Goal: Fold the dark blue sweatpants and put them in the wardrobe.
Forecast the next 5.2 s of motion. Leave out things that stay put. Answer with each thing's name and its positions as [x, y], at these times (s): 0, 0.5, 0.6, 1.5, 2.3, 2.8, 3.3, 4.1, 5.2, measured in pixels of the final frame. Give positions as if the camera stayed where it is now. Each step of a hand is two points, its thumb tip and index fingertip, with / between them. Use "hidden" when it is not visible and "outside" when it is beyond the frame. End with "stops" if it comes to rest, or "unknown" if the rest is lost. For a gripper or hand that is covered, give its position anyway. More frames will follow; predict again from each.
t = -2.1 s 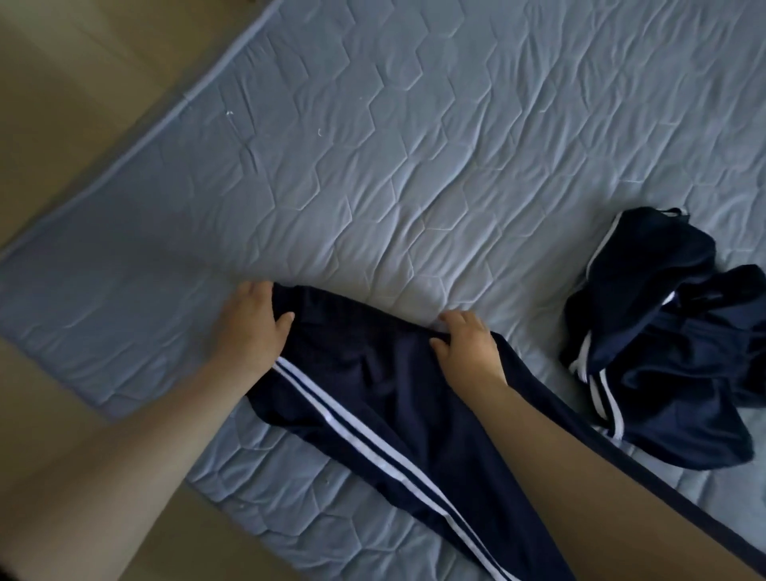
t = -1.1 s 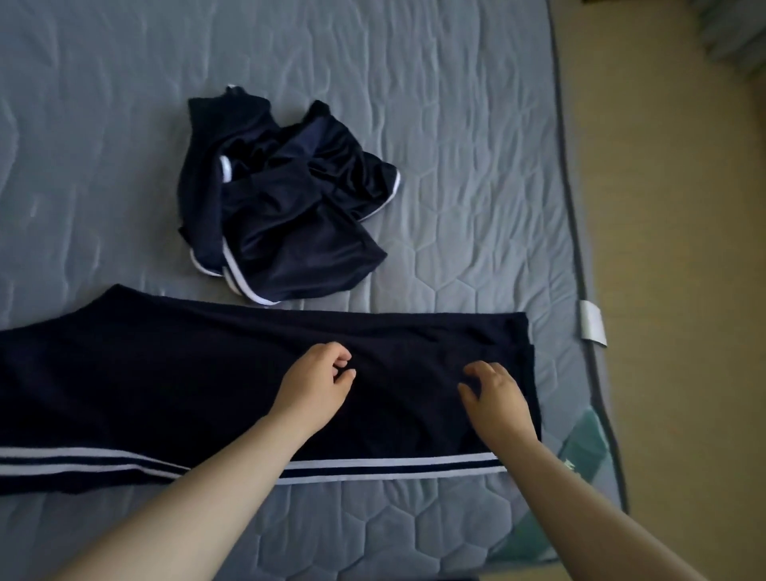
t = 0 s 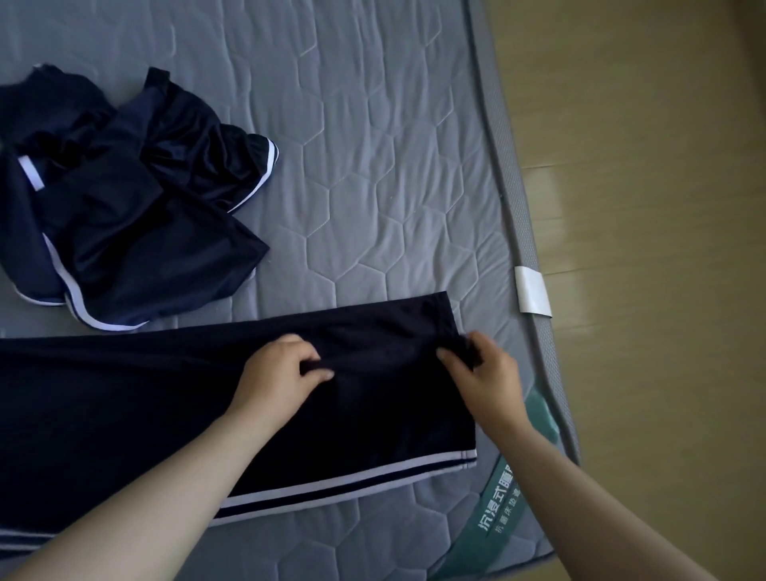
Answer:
dark blue sweatpants with white stripes: [150, 419] [167, 393] [173, 387] [316, 422] [287, 416] [300, 413] [304, 408] [80, 428] [4, 463]
left hand: [330, 369]/[317, 365] [325, 335]/[323, 338] [338, 354]/[335, 350] [433, 297]/[429, 298] [394, 366]/[387, 354] [397, 304]/[390, 307] [392, 300]/[383, 294] [227, 383]/[226, 368] outside
right hand: [441, 350]/[455, 358] [424, 358]/[441, 370] [413, 386]/[433, 392] [456, 401]/[470, 415] [432, 387]/[438, 390] [456, 352]/[459, 356] [444, 362]/[452, 370] [364, 368]/[382, 335] outside

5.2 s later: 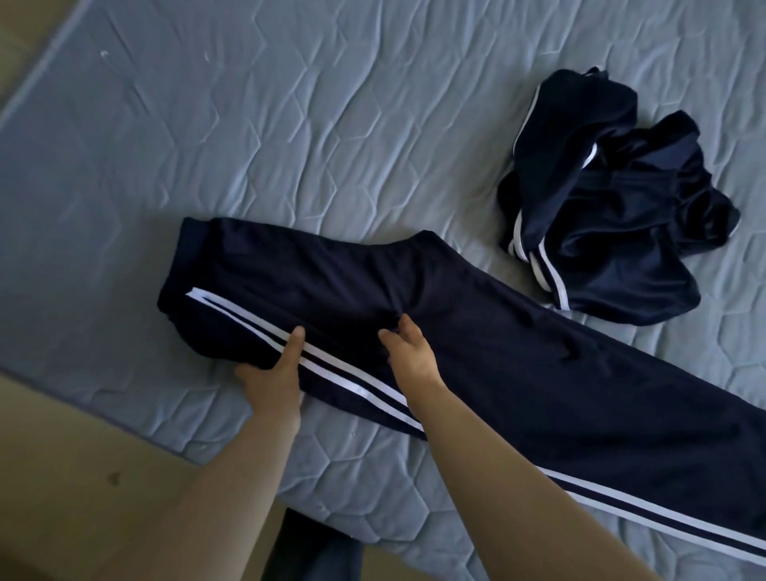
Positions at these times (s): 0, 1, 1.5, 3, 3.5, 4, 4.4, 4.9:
dark blue sweatpants with white stripes: [461, 365] [593, 408] [603, 416] [596, 420] [746, 477] outside [553, 397] [521, 381]
left hand: [304, 327]/[262, 339] [471, 443]/[478, 406] [492, 421]/[469, 389] [712, 493]/[698, 460] [718, 483]/[690, 444] [553, 418]/[531, 395] [392, 379]/[386, 382] [463, 362]/[421, 348]
right hand: [380, 330]/[399, 312] [625, 410]/[609, 418] [581, 428]/[585, 431] outside outside outside [501, 390]/[497, 356] [566, 419]/[555, 391]

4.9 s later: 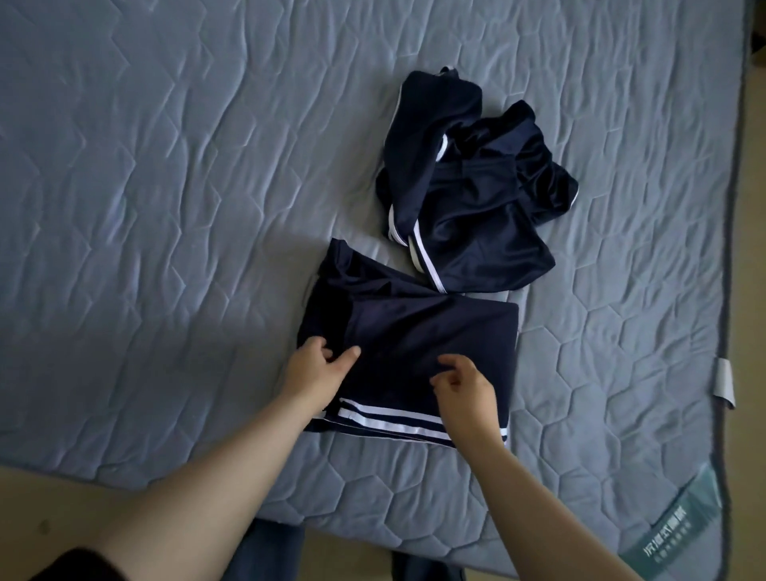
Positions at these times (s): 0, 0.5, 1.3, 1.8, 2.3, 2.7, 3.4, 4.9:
dark blue sweatpants with white stripes: [407, 353] [410, 352] [438, 358] [455, 366] [394, 350] [394, 353] [389, 354] hidden
left hand: [356, 345]/[324, 339] [336, 316]/[328, 334] [432, 340]/[419, 304] [411, 315]/[406, 304] [336, 359]/[347, 366] [394, 355]/[376, 365] [352, 336]/[334, 331] unknown
right hand: [447, 379]/[439, 357] [448, 388]/[443, 365] [493, 368]/[512, 368] [506, 385]/[525, 368] [396, 362]/[428, 308] [423, 374]/[422, 336] [374, 405]/[432, 356] unknown

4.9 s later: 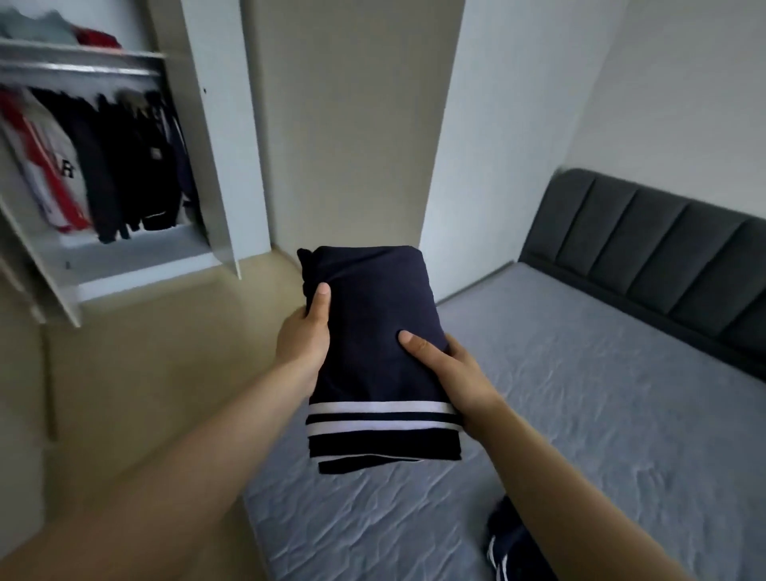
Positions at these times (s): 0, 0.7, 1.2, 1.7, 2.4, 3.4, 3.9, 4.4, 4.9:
dark blue sweatpants with white stripes: [377, 353] [147, 133] [98, 96] [66, 71] [67, 57] [87, 26] [99, 25] [107, 33] [105, 31]
left hand: [321, 280]/[333, 316] [60, 56]/[91, 94] [23, 33]/[49, 65] [7, 20]/[31, 48] [22, 22]/[30, 35] [61, 5]/[69, 9] [78, 10]/[82, 14] [97, 27]/[91, 21] [99, 32]/[98, 26]
right hand: [402, 340]/[406, 337] [148, 100]/[174, 116] [96, 63]/[118, 79] [60, 41]/[78, 51] [64, 37]/[71, 42] [87, 14]/[98, 20] [96, 12]/[103, 14] [97, 16]/[103, 9] [104, 47]/[94, 24]

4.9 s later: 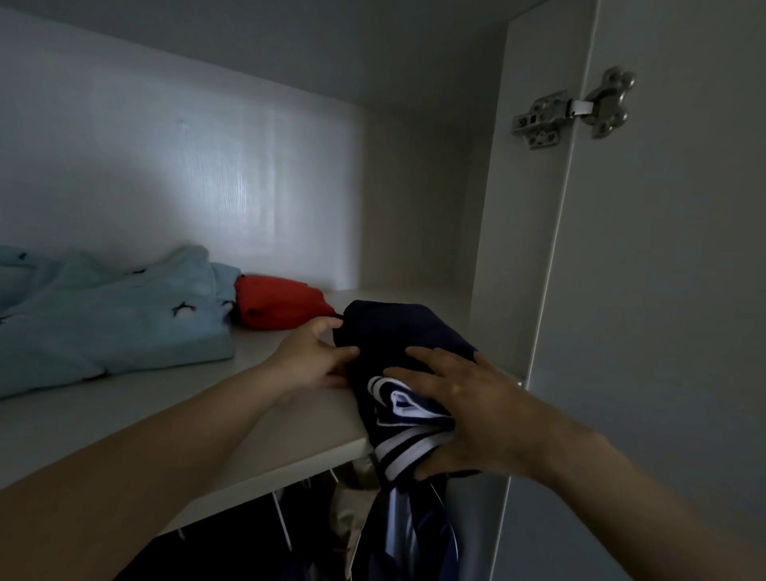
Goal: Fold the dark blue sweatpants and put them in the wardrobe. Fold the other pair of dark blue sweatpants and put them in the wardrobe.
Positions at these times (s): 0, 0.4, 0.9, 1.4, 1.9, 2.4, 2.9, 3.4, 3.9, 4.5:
dark blue sweatpants with white stripes: [407, 377] [407, 349] [378, 307] [358, 293] [353, 289] [344, 294] [344, 294] hidden hidden hidden
left hand: [358, 351]/[349, 325] [340, 349]/[341, 345] [316, 320]/[303, 284] [313, 329]/[297, 308] [311, 330]/[293, 307] [321, 366]/[317, 334] [464, 461]/[457, 410] unknown
right hand: [414, 474]/[381, 362] [412, 383]/[390, 340] [374, 329]/[357, 303] [360, 307]/[341, 291] [363, 307]/[355, 276] [371, 326]/[375, 310] [552, 477]/[545, 440] unknown

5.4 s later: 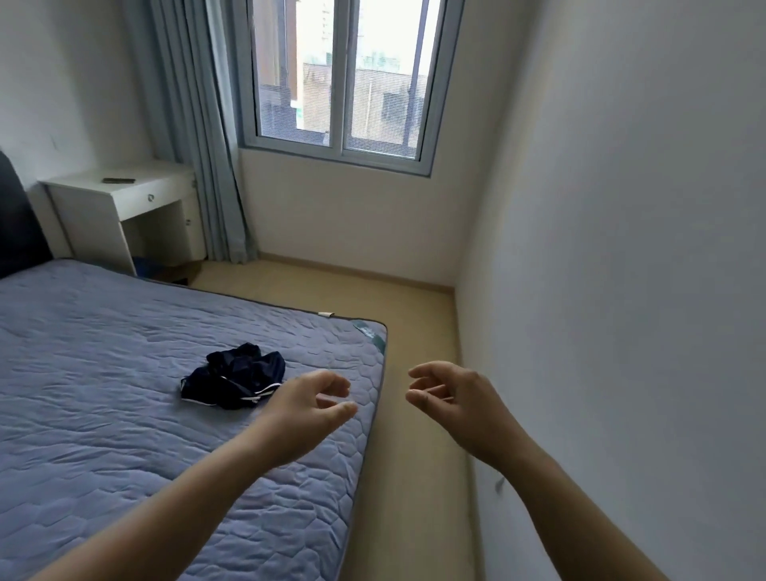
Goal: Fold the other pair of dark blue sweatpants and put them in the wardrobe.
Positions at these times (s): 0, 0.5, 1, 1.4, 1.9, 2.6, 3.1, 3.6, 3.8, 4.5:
second dark blue sweatpants with white stripes: [235, 376] [235, 376] [235, 376] [235, 376] [235, 376] [235, 376] [235, 376] [241, 377] [247, 383] [295, 399]
left hand: [355, 400]/[352, 382] [377, 325]/[370, 318] [347, 293]/[342, 287] [327, 285]/[323, 283] [299, 307]/[295, 307] [279, 375]/[276, 377] [265, 398]/[262, 406] [250, 390]/[244, 394] [268, 396]/[258, 401] [290, 411]/[289, 420]
right hand: [403, 391]/[406, 374] [414, 303]/[410, 296] [372, 269]/[368, 266] [344, 257]/[338, 257] [315, 281]/[310, 283] [285, 355]/[283, 358] [270, 386]/[267, 386] [275, 381]/[264, 370] [281, 382]/[261, 369] [295, 380]/[284, 376]

